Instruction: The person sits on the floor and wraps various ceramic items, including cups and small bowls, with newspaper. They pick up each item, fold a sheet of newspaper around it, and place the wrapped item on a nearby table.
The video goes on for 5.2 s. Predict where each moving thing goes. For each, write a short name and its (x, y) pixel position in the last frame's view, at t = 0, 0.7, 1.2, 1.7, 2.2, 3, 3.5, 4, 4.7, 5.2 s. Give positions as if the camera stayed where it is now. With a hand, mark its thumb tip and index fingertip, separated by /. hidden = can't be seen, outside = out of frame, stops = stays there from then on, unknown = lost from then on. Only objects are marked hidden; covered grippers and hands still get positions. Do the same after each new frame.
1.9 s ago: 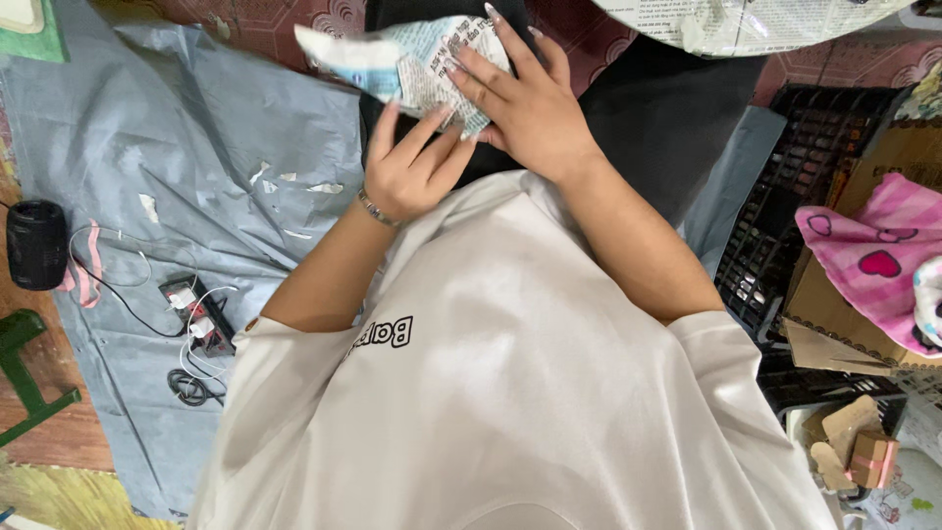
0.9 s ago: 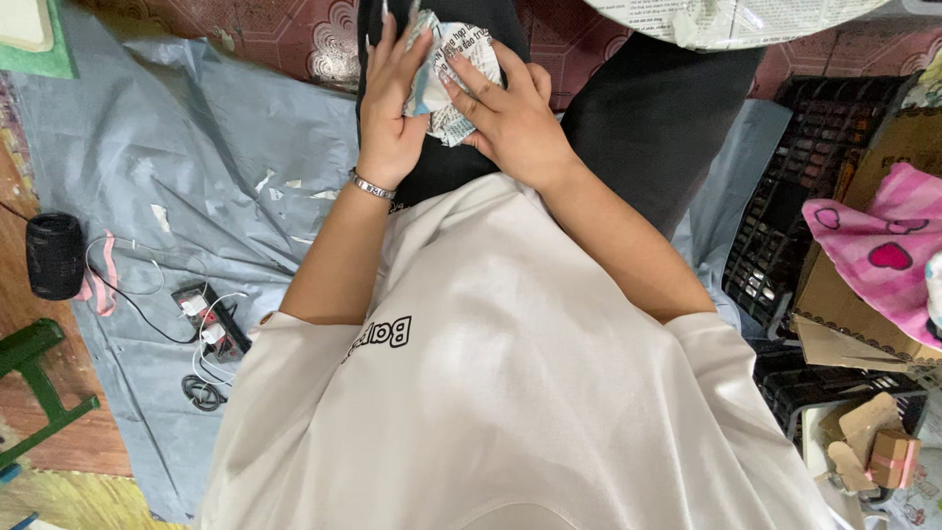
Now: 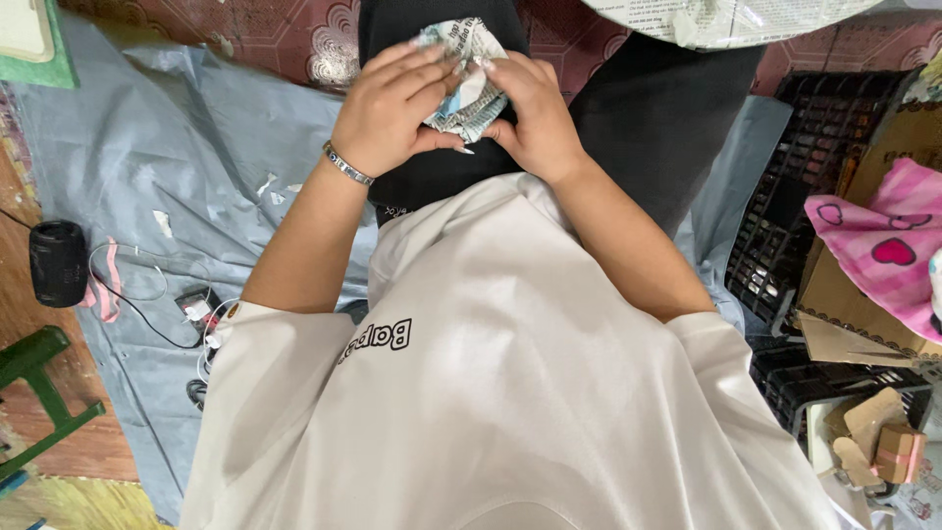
small dish wrapped in newspaper: (461, 79) (462, 71) (461, 82) (580, 155) (615, 172) (605, 147) (586, 145) (578, 128) (593, 138) (601, 136)
left hand: (457, 148)/(453, 81) (469, 140)/(449, 95) (409, 68)/(392, 10) (562, 121)/(559, 124) (602, 132)/(596, 134) (617, 206)/(601, 85) (599, 156)/(586, 97) (587, 133)/(582, 94) (584, 154)/(568, 109) (584, 130)/(585, 105)
right hand: (470, 131)/(482, 67) (471, 122)/(482, 71) (487, 127)/(464, 100) (593, 194)/(580, 174) (717, 149)/(649, 102) (633, 134)/(625, 123) (620, 145)/(628, 108) (581, 204)/(644, 112) (602, 140)/(607, 118) (616, 123)/(619, 109)

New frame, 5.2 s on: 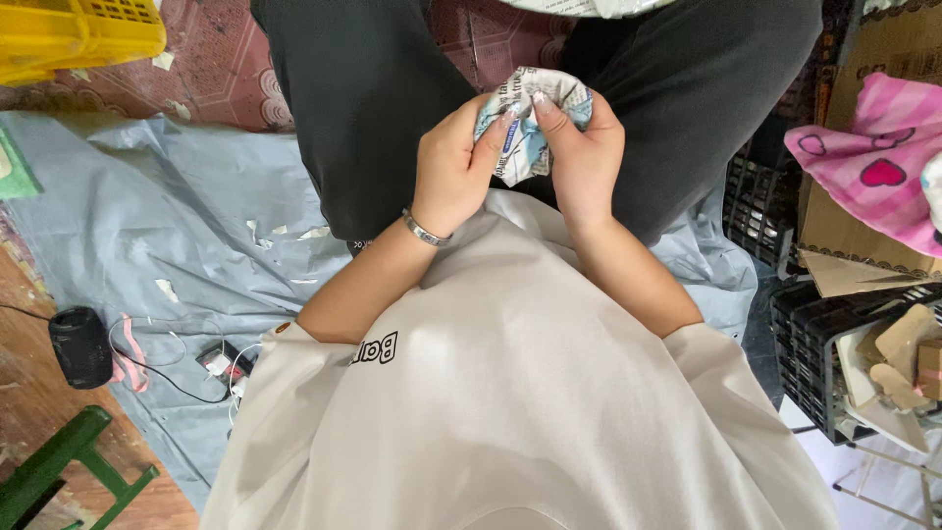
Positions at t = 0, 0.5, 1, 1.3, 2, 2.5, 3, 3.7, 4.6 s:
small dish wrapped in newspaper: (530, 121) (537, 144) (542, 148) (550, 99) (548, 104) (543, 95) (533, 177) (565, 181) (532, 148)
left hand: (508, 120)/(505, 95) (532, 208)/(524, 97) (536, 213)/(536, 121) (548, 184)/(486, 74) (530, 158)/(511, 85) (511, 118)/(505, 85) (506, 152)/(525, 163) (510, 121)/(545, 185) (507, 127)/(512, 72)
right hand: (542, 105)/(544, 90) (542, 119)/(540, 105) (547, 119)/(546, 108) (572, 87)/(570, 74) (571, 91)/(561, 76) (563, 86)/(560, 70) (544, 237)/(537, 150) (654, 131)/(600, 162) (572, 102)/(563, 115)

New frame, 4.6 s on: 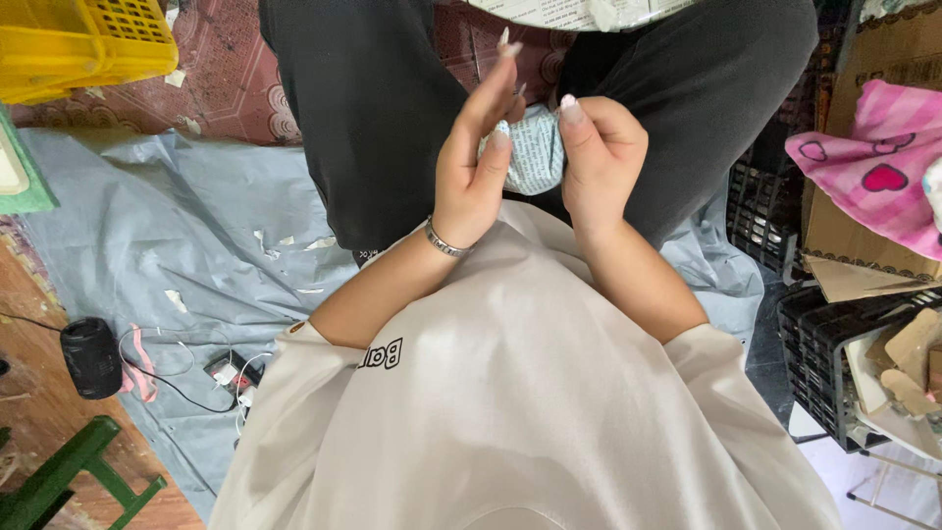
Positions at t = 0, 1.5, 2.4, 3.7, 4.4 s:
small dish wrapped in newspaper: (530, 150) (490, 158) (525, 119) (567, 90) (656, 64)
left hand: (504, 130)/(508, 75) (425, 95)/(399, 31) (489, 99)/(485, 37) (538, 105)/(524, 21) (532, 92)/(536, 40)
right hand: (569, 103)/(561, 115) (472, 210)/(477, 103) (542, 107)/(522, 88) (568, 81)/(563, 66) (677, 38)/(675, 30)

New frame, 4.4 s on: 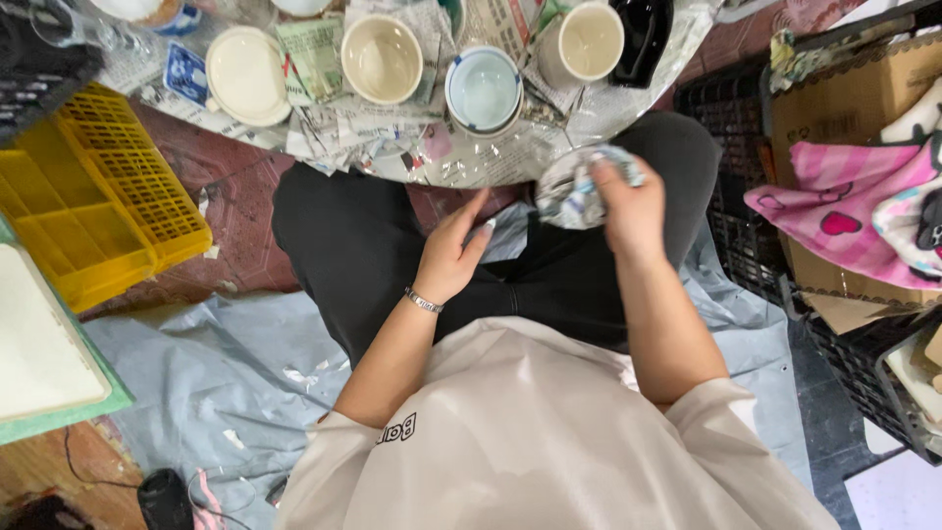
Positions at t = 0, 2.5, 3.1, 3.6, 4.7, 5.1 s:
small dish wrapped in newspaper: (586, 187) outside stops
cream ceramic cup: (381, 59) (381, 59) (381, 59) (389, 2) (366, 52) (331, 83)
newspaper sheet with blue headline: (386, 112) (386, 112) (386, 112) (386, 112) (271, 93) (353, 208)
left hand: (490, 230)/(484, 191) (509, 229)/(506, 212) (319, 144)/(297, 125) (346, 111)/(327, 50) (277, 119)/(283, 110) (321, 243)/(324, 247)
right hand: (597, 165)/(595, 157) (666, 18)/outside (421, 125)/(404, 70) (392, 51)/(402, 23) (389, 102)/(386, 72) (383, 231)/(378, 166)

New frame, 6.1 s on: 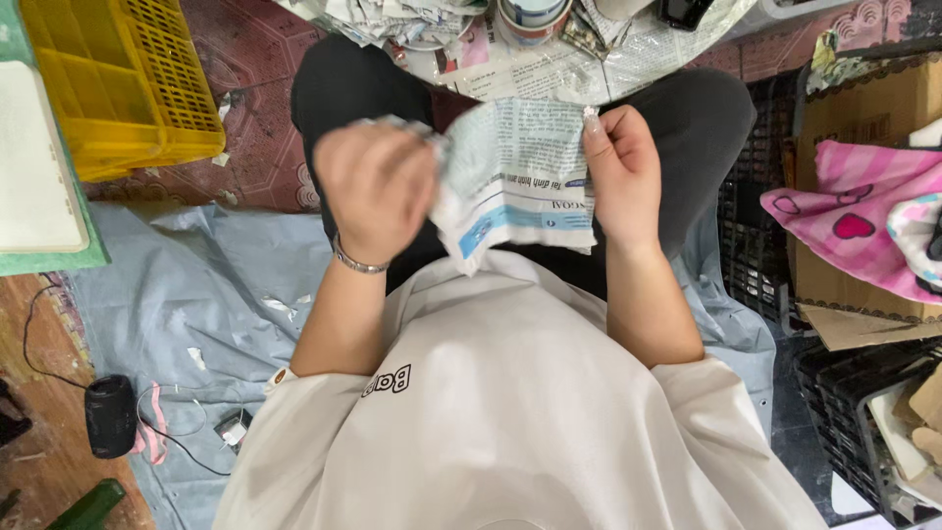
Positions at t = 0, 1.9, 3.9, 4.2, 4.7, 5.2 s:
newspaper sheet with blue headline: (508, 177) (410, 181) (369, 131) (368, 134) (311, 198) (350, 180)
blue two-tone ribbed cup: hidden hidden hidden (375, 168) (406, 183) (418, 199)
right hand: (591, 126)/(590, 144) (445, 172)/(463, 176) unknown

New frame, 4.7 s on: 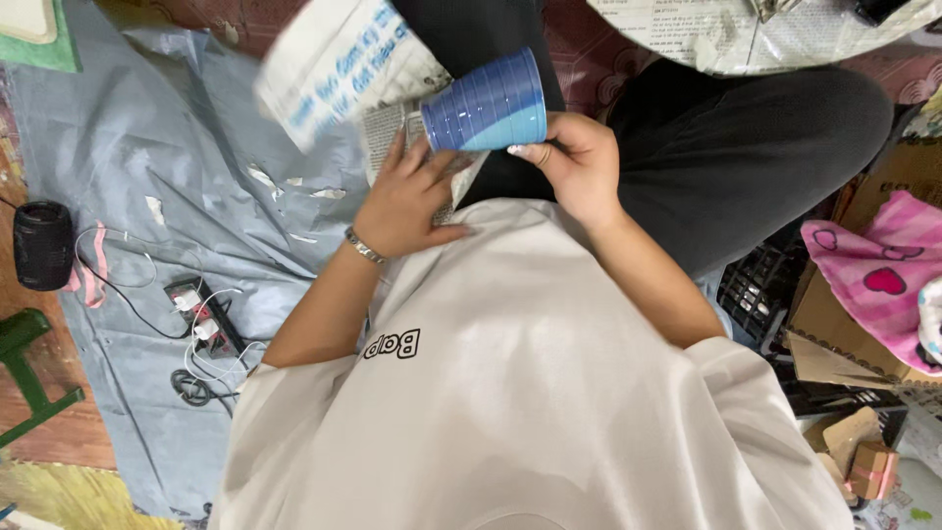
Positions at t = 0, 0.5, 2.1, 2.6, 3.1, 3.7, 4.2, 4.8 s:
newspaper sheet with blue headline: (368, 88) (422, 80) (396, 88) (398, 83) (397, 82) (474, 56) (474, 24) (476, 27)
blue two-tone ribbed cup: (484, 105) (492, 129) hidden outside outside hidden hidden hidden
left hand: (470, 234)/(472, 159) (545, 212)/(557, 117) (504, 140)/(494, 87) (501, 130)/(491, 81) (495, 156)/(512, 127) (483, 128)/(481, 71) (509, 108)/(493, 33) (512, 119)/(497, 30)
right hand: (513, 145)/(521, 140) (520, 166)/(526, 159) unknown

